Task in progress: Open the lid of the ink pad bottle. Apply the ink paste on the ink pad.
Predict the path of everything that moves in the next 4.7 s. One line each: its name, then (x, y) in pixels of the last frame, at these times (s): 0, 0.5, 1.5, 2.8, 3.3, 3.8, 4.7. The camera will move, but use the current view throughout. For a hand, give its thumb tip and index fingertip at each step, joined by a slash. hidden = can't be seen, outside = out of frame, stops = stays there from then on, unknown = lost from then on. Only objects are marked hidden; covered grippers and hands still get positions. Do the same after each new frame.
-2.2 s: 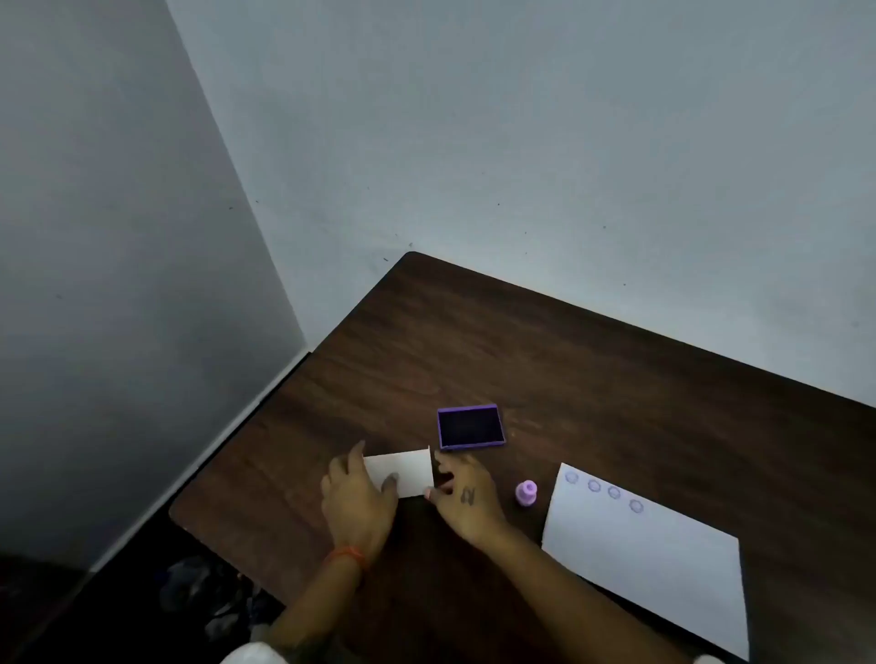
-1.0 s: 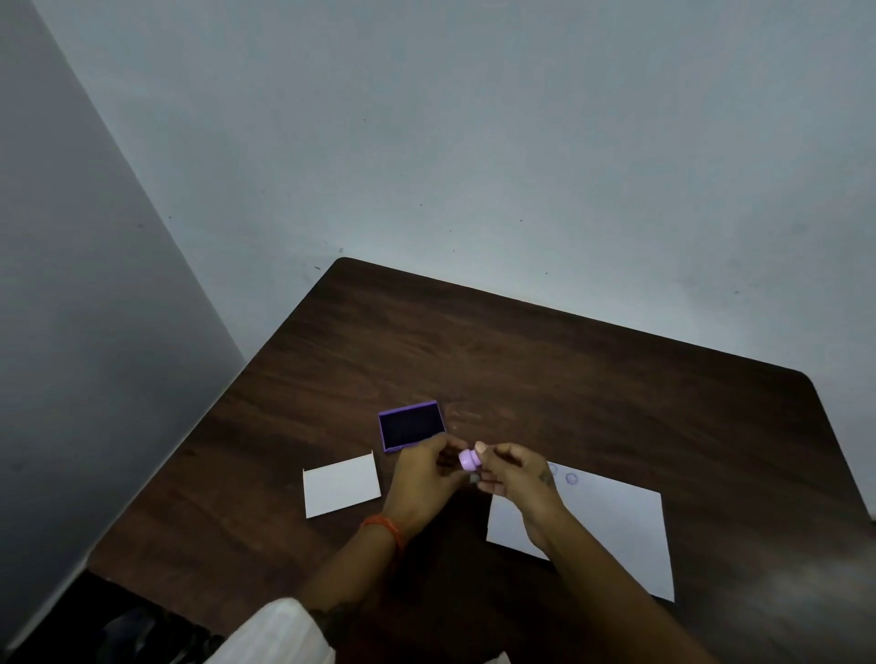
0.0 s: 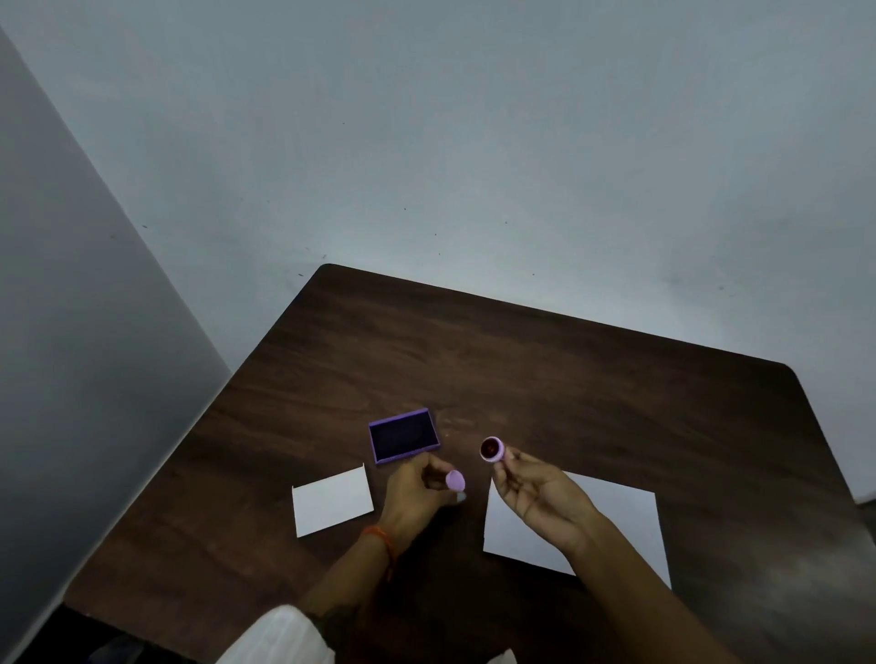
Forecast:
small purple stamp: (493, 449) (492, 440) (401, 444) (393, 437) (401, 447) (409, 434) (425, 426)
left hand: (462, 493)/(456, 472) (429, 465)/(421, 429) (402, 461)/(385, 414) stops
right hand: (498, 461)/(492, 448) (500, 448)/(488, 430) (405, 446)/(393, 437) (396, 447)/(389, 425) (402, 443)/(392, 429) (410, 429)/(403, 431) (420, 420)/(418, 423)

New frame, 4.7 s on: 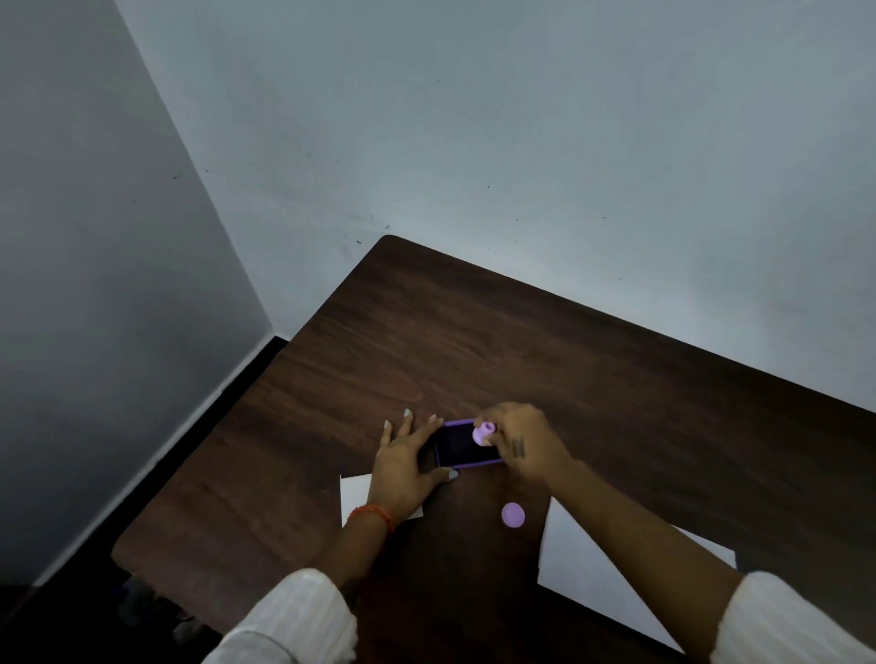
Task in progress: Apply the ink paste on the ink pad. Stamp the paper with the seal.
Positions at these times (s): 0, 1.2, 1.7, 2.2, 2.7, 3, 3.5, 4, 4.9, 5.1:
small purple stamp: (485, 433) (492, 446) (503, 449) (561, 452) (706, 530) (745, 549) (670, 528) (660, 527) stops
left hand: (454, 465)/(441, 410) (455, 466)/(442, 411) (469, 470)/(455, 414) (467, 467)/(449, 409) (569, 504)/(555, 436) (629, 562)/(611, 475) (616, 563)/(603, 477) (617, 559)/(602, 474) stops
right hand: (482, 427)/(478, 428) (489, 436)/(484, 430) (501, 439)/(497, 433) (559, 462)/(554, 446) (711, 544)/(686, 521) (741, 550)/(729, 535) (669, 531)/(664, 518) (652, 530)/(655, 511) (657, 532)/(653, 510) (663, 534)/(655, 515)

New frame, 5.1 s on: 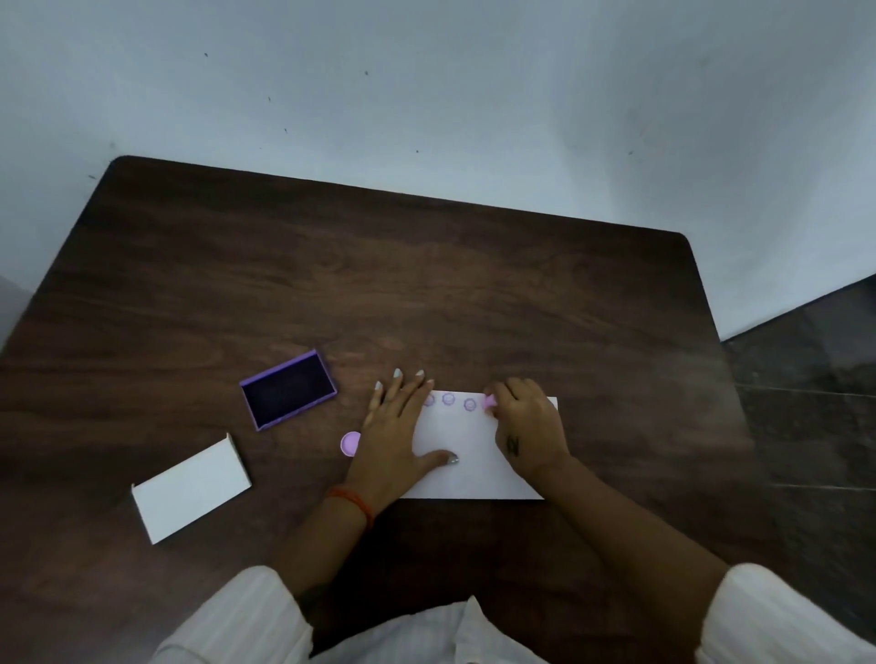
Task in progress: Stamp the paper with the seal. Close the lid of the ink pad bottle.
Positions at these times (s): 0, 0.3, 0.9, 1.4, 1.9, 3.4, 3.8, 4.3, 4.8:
small purple stamp: (490, 403) (495, 397) (519, 432) (502, 435) (401, 434) (389, 441) (381, 444) (382, 429) (368, 421)
round purple stamp cap: (350, 444) (350, 444) (350, 444) (352, 436) (377, 447) (371, 453) (366, 453) (362, 441) (350, 427)
left hand: (458, 446)/(428, 371) (459, 443)/(424, 366) (373, 450)/(346, 397) (362, 443)/(354, 413) (389, 454)/(389, 422) (377, 464)/(373, 441) (375, 462)/(372, 443) (371, 455)/(366, 433) (352, 453)/(337, 408)
right hand: (496, 405)/(488, 391) (496, 397)/(491, 394) (522, 434)/(510, 429) (506, 440)/(492, 432) (393, 433)/(399, 413) (383, 437)/(384, 433) (380, 440)/(381, 434) (367, 438)/(374, 407) (348, 436)/(352, 418)

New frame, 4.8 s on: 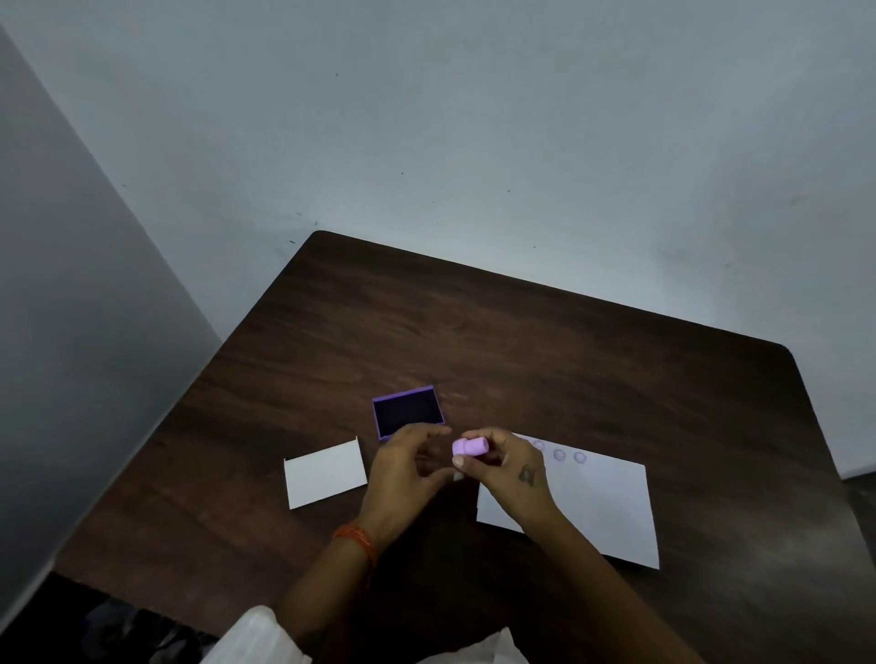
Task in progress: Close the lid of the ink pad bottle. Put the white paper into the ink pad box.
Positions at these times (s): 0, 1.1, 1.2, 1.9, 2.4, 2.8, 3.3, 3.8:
small purple stamp: (474, 446) (455, 449) (455, 449) hidden hidden hidden hidden hidden
white rectangular ink pad cover: (324, 474) (319, 474) (320, 473) (361, 431) (401, 417) (405, 419) stops
left hand: (459, 468)/(452, 428) (309, 475)/(275, 450) (310, 482)/(271, 459) (349, 444)/(315, 417) (396, 431)/(365, 409) (400, 433)/(373, 411) (400, 435)/(373, 414) (382, 428)/(374, 416)
right hand: (457, 454)/(460, 440) (353, 462)/(363, 434) (349, 471)/(364, 440) (393, 428)/(397, 414) (427, 414)/(435, 402) (430, 415)/(436, 402) (435, 418)/(437, 408) (434, 415)/(441, 402)

